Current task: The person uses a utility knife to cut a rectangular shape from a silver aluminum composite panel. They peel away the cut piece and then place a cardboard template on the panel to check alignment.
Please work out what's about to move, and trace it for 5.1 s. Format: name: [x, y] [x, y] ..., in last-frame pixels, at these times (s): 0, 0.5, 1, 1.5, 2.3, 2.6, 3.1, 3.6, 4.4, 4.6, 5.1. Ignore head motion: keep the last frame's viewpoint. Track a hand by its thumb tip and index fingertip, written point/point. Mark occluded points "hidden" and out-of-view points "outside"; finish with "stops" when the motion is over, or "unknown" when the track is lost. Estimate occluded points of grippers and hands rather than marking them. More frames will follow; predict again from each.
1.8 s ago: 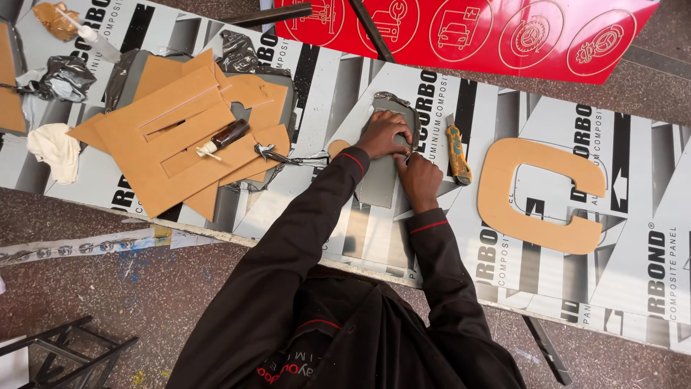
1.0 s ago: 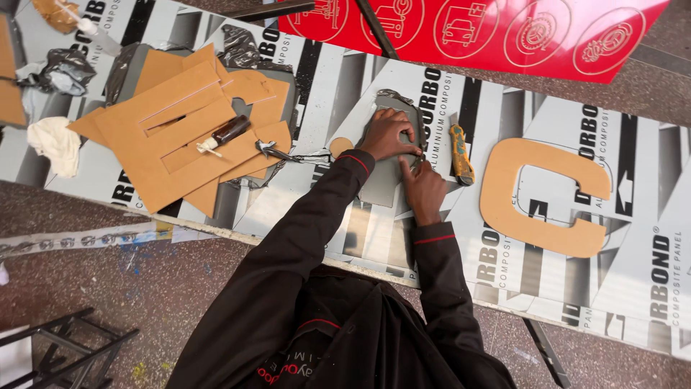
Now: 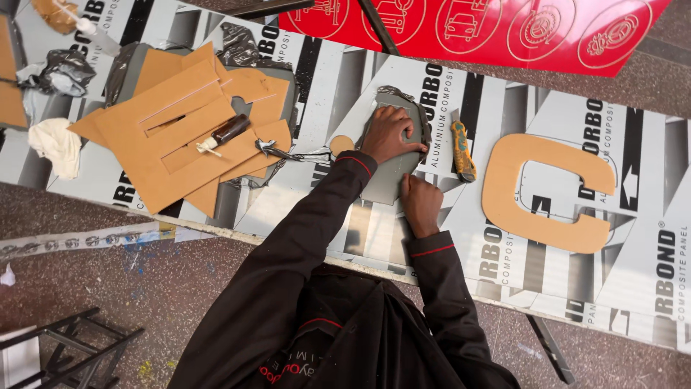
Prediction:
left hand: [426, 148]/[407, 136] [427, 149]/[406, 136] [379, 190]/[378, 180] [368, 197]/[361, 197] [359, 190]/[348, 200] [354, 203]/[349, 201] [349, 203]/[347, 203] [359, 205]/[356, 206] [334, 204]/[338, 209] [352, 199]/[350, 193] [360, 201]/[357, 202]
right hand: [405, 175]/[411, 192] [441, 168]/[430, 187] [390, 199]/[400, 201] [393, 197]/[399, 204] [401, 205]/[398, 198] [392, 220]/[392, 211] [392, 215]/[394, 216] [386, 212]/[389, 212] [388, 224]/[391, 224] [379, 227]/[386, 227] [394, 220]/[395, 220]

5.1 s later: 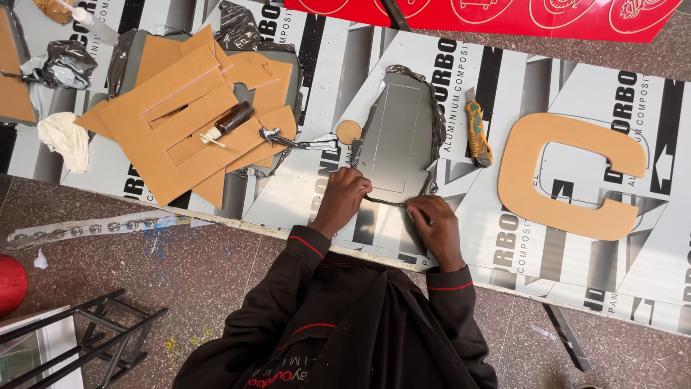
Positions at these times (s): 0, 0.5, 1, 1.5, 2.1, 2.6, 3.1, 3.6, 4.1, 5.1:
yellow utility knife: [478, 133] [474, 131] [416, 185] [443, 205] [432, 210] [428, 209] [434, 208] [431, 206] [418, 205] [487, 212]
left hand: [371, 188]/[368, 189] [387, 207]/[388, 203] [383, 224]/[394, 224] [372, 198]/[367, 188] [365, 189]/[365, 181] [377, 197]/[371, 171] [373, 200]/[368, 171] [372, 201]/[367, 169] [369, 207]/[365, 165] [425, 263]/[429, 243]
right hand: [406, 208]/[407, 208] [466, 144]/[488, 128] [418, 204]/[426, 186] [447, 213]/[462, 207] [445, 212]/[462, 210] [446, 207]/[460, 207] [451, 203]/[466, 204] [448, 203]/[463, 203] [434, 200]/[450, 200] [513, 217]/[502, 216]

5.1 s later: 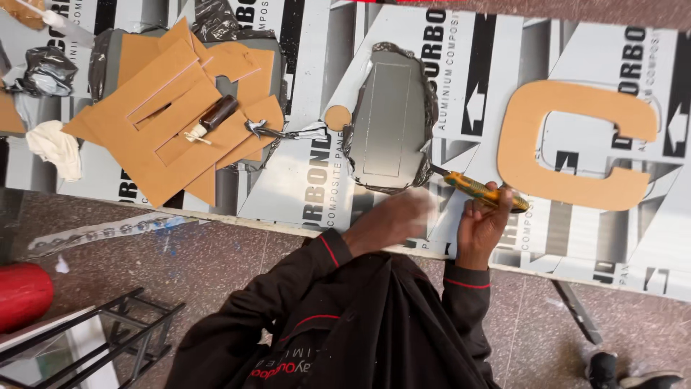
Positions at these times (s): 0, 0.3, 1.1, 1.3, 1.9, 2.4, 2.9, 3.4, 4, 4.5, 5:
yellow utility knife: [482, 191] [449, 198] [450, 191] [448, 186] [447, 190] [414, 219] [413, 225] [413, 210] [412, 209] [410, 202] [472, 171]
left hand: [420, 248]/[423, 227] [408, 233]/[414, 224] [372, 201]/[369, 180] [371, 201]/[372, 184] [382, 207]/[375, 198] [386, 211]/[390, 206] stops
right hand: [509, 194]/[499, 194] [452, 206]/[466, 202] [469, 181]/[470, 187] [464, 175]/[469, 183] [451, 195]/[458, 190] [408, 232]/[411, 221] [409, 232]/[411, 220] [408, 221]/[409, 206] [406, 220]/[408, 205] [403, 212]/[405, 196] [454, 179]/[477, 168]

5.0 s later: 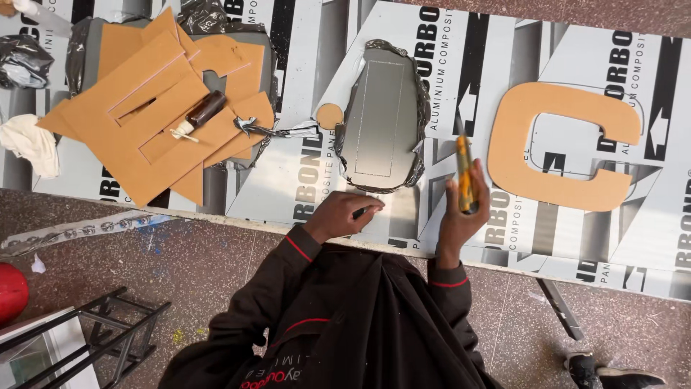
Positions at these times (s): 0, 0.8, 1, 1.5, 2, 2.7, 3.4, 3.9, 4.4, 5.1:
yellow utility knife: [465, 170] [464, 152] stops
small brown glue bottle: [203, 110] [203, 110] [203, 110] [203, 110] [203, 110] [203, 110] [209, 107] [310, 49] [290, 46] [290, 46]
tan letter E cutout: [146, 118] [146, 118] [146, 118] [146, 118] [146, 118] [146, 118] [121, 125] [154, 128] [107, 113] [26, 108]
tan letter A cutout: hidden hidden hidden hidden hidden hidden hidden hidden [179, 136] [150, 115]
left hand: [377, 209]/[383, 206] [416, 159]/[408, 116] [357, 115]/[353, 87] [346, 118]/[346, 91] [341, 114]/[344, 99] [222, 150]/[226, 118] [170, 147]/[170, 136] [225, 161]/[208, 126] [172, 155]/[166, 126] [129, 172]/[120, 133]
right hand: [448, 179]/[471, 168] [440, 168]/[462, 154] [380, 179]/[383, 157] [344, 101]/[354, 71] [348, 147]/[343, 126] [203, 104]/[203, 76] [208, 118]/[210, 98] [304, 58]/[322, 46] [205, 121]/[203, 117] [156, 182]/[165, 177]

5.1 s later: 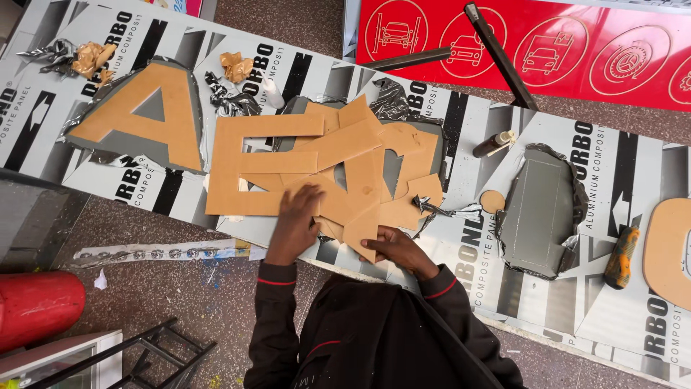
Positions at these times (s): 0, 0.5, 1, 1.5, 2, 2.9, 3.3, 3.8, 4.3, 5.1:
tan letter A cutout: [358, 184] [365, 174] [361, 188] [360, 175] stops
tan rectangular template: hidden hidden hidden hidden hidden hidden hidden [391, 204] [403, 194] [542, 205]
left hand: [318, 227]/[325, 194] [358, 200]/[352, 179] [355, 200]/[344, 191] [384, 221]/[361, 183] [407, 224]/[408, 199] [403, 209]/[401, 189] [359, 160]/[343, 133] [398, 216]/[394, 182] [411, 187]/[399, 167] [534, 237]/[523, 212]
right hand: [359, 243]/[357, 238] [379, 232]/[376, 216] [373, 267]/[369, 251] [408, 234]/[410, 230] [428, 234]/[420, 218] [410, 227]/[414, 232] [386, 236]/[382, 234] [409, 213]/[408, 218] [394, 233]/[413, 201] [521, 239]/[554, 233]

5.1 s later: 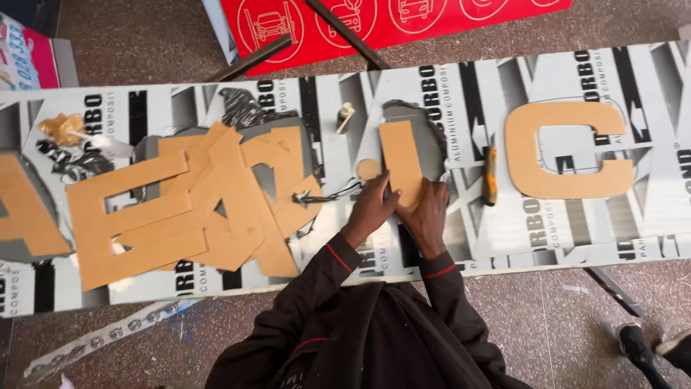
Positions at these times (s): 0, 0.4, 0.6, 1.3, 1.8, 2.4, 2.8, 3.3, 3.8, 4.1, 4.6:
tan rectangular template: [402, 160] [416, 155] [416, 162] stops
left hand: [403, 192]/[392, 171] [414, 192]/[405, 171] [421, 222]/[401, 180] [412, 212]/[404, 183] stops
right hand: [395, 197]/[422, 180] [414, 189]/[433, 172] [433, 178]/[434, 161] [420, 150]/[425, 125] [420, 152]/[424, 125] [428, 127]/[427, 102] [425, 128]/[427, 104] [424, 127]/[428, 105] [422, 129]/[427, 104] stops

